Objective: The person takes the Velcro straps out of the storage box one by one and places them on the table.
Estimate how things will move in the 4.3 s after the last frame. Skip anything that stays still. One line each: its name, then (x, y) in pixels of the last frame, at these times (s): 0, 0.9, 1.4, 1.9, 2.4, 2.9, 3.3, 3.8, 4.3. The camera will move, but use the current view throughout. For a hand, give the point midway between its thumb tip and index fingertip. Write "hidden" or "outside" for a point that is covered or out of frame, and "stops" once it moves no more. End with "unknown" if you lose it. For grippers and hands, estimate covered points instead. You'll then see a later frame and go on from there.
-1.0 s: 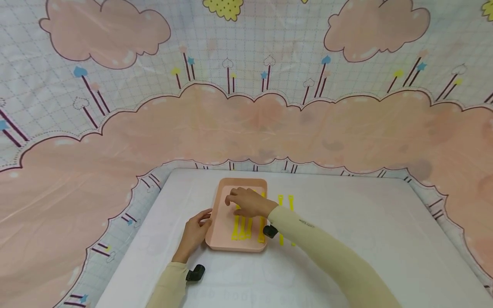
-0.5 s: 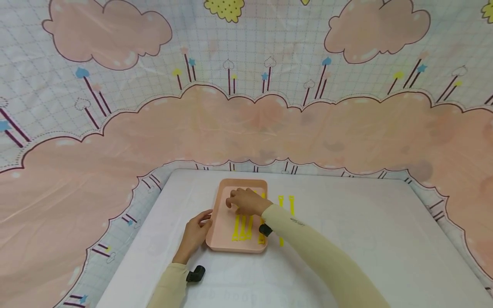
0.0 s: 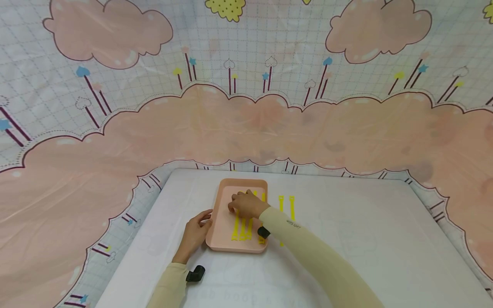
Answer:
yellow Velcro strap: (237, 219) (230, 220) (230, 220) (227, 218) (225, 216) (224, 217) (223, 217) (228, 214) (234, 208)
right hand: (231, 214) (224, 216) (221, 216) (220, 213) (221, 212) (221, 217) (220, 216) (224, 213) (228, 208)

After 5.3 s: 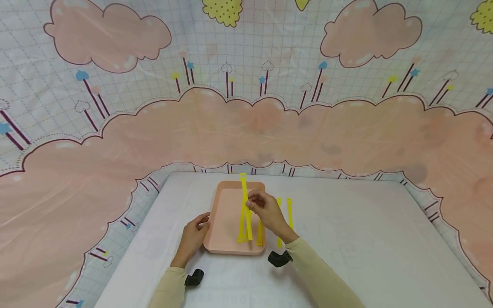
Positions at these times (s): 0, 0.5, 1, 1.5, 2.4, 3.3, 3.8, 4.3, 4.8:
yellow Velcro strap: (246, 206) (257, 208) (268, 208) (276, 208) (292, 212) (300, 218) stops
right hand: (242, 200) (252, 200) (263, 202) (272, 202) (289, 206) (297, 211) stops

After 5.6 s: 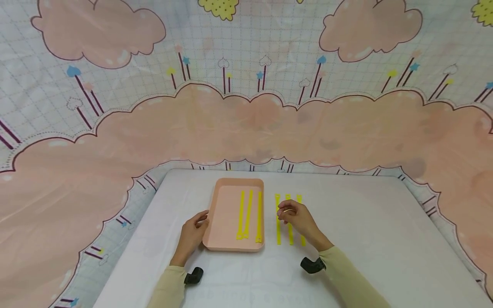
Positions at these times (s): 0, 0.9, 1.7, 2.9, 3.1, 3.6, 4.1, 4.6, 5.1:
yellow Velcro strap: (241, 215) (241, 215) (241, 215) (241, 215) (241, 215) (239, 218) (238, 219) (237, 218) (231, 217)
right hand: (274, 210) (248, 203) (235, 206) (232, 214) (232, 215) (232, 217) (230, 219) (229, 219) (226, 215)

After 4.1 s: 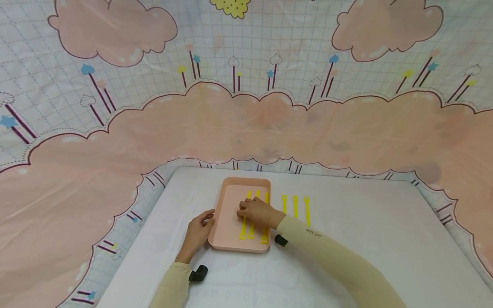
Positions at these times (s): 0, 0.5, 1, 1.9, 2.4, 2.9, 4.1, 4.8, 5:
yellow Velcro strap: (245, 218) (244, 217) (238, 216) (241, 212) (243, 207) (251, 201) (268, 205) (282, 208) (287, 209)
right hand: (237, 218) (236, 218) (233, 214) (236, 211) (239, 207) (244, 201) (263, 195) (278, 198) (283, 200)

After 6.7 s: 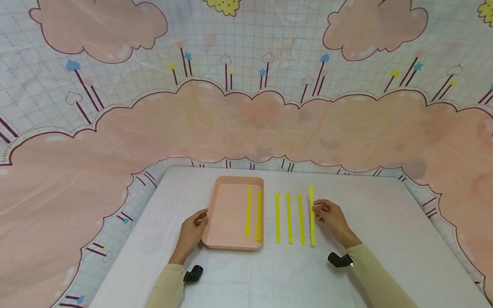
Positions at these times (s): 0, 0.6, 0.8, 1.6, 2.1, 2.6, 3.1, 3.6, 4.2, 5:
right hand: (308, 206) (308, 209) (308, 209) (309, 210) (306, 208) (299, 212) (289, 209) (274, 207) (257, 205) (243, 213)

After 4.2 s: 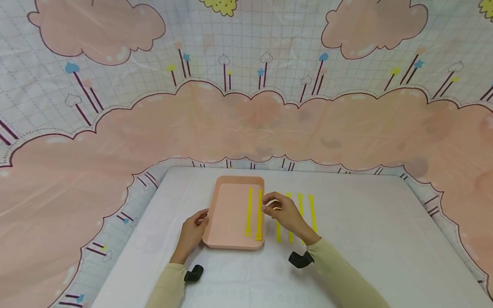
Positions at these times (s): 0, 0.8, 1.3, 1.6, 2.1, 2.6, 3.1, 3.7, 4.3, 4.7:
yellow Velcro strap: (250, 212) (250, 212) (250, 212) (250, 212) (250, 212) (249, 215) (247, 216) (244, 217) (240, 217) (235, 215)
right hand: (257, 205) (242, 213) (239, 218) (240, 217) (240, 215) (242, 214) (239, 215) (235, 218) (233, 216) (232, 212)

